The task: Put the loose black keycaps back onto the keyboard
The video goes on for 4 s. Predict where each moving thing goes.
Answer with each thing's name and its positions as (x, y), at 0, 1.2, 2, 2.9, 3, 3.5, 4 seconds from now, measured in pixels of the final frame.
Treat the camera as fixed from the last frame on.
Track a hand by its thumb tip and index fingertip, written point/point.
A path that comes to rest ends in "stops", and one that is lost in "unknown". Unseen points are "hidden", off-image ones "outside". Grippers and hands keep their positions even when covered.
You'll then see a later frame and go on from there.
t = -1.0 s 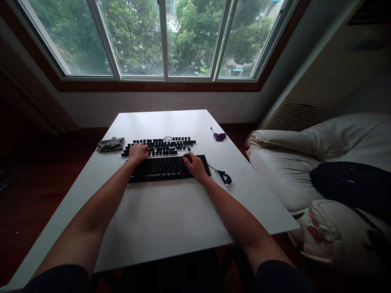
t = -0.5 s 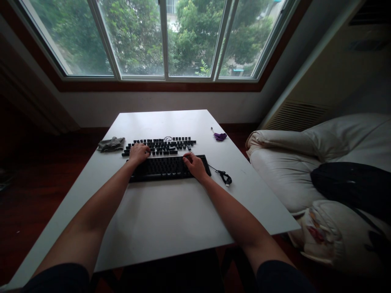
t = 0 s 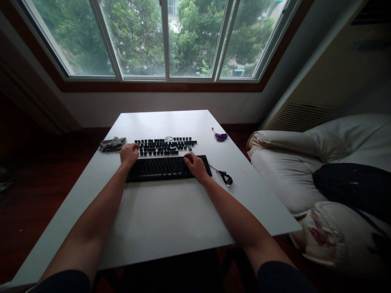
left hand: (136, 149)/(139, 148) (176, 178)/(184, 174) stops

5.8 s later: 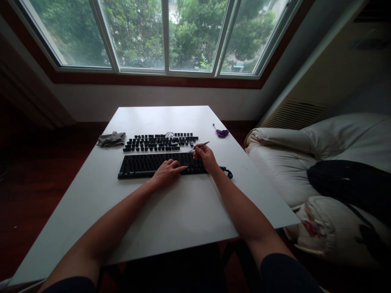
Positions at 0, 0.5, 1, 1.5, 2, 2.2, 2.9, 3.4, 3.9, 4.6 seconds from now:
metal wire keycap puller: (201, 145) (195, 148) (191, 153) (191, 153) (190, 155) (192, 156) (195, 151) (191, 152) (190, 156) (189, 155)
right hand: (197, 148)/(195, 147) (196, 148)/(193, 150) (189, 157)/(188, 159) (188, 157)/(189, 159) (189, 163)/(187, 162) (191, 161)/(190, 161) (192, 156)/(191, 156) (186, 158)/(186, 158) stops

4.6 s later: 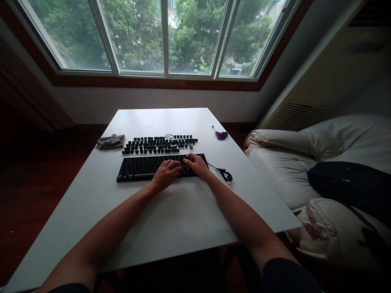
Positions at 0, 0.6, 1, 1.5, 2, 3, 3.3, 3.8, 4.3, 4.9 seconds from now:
metal wire keycap puller: (189, 158) (215, 146) (213, 147) (214, 147) (212, 148) (203, 157) (204, 156) (203, 163) (206, 162) (208, 160)
black keycap: (181, 169) (175, 154) (182, 148) stops
left hand: (179, 173)/(183, 170) (176, 158)/(177, 154) (182, 150)/(183, 148) (183, 151)/(184, 149) (184, 150)/(184, 148) (191, 179)/(194, 175) stops
right hand: (184, 161)/(186, 161) (210, 148)/(209, 150) (209, 148)/(209, 151) (209, 148)/(208, 151) (208, 148)/(207, 151) (203, 162)/(201, 162) (203, 162)/(201, 163) (204, 168)/(200, 168) (204, 167)/(202, 166) (205, 160)/(206, 162)

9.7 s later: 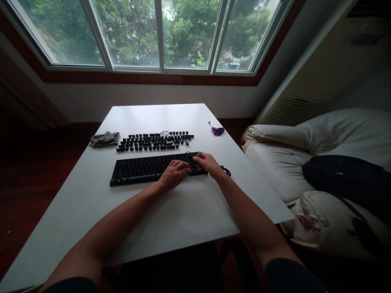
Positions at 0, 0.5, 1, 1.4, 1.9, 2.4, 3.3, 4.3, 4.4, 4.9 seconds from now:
metal wire keycap puller: (197, 162) (197, 162) (194, 162) (197, 160) (206, 158) (204, 156) (200, 156) (203, 159) (203, 160) (206, 157)
right hand: (192, 158)/(197, 161) (192, 156)/(196, 160) (191, 159)/(193, 161) (193, 158)/(195, 160) (201, 153)/(203, 155) (203, 157)/(202, 157) (197, 159)/(197, 159) (199, 161)/(200, 162) (199, 161)/(201, 162) (201, 156)/(202, 159)

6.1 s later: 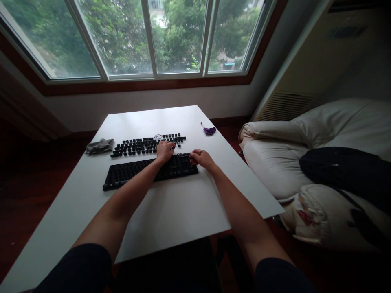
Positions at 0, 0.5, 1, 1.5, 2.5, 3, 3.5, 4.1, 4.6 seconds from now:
left hand: (173, 150)/(175, 148) (172, 149)/(174, 147) (173, 149)/(174, 146) (180, 159)/(183, 154) (182, 161)/(183, 158) (181, 160)/(182, 158) (181, 163)/(182, 160) (179, 159)/(182, 158) (179, 159)/(183, 159)

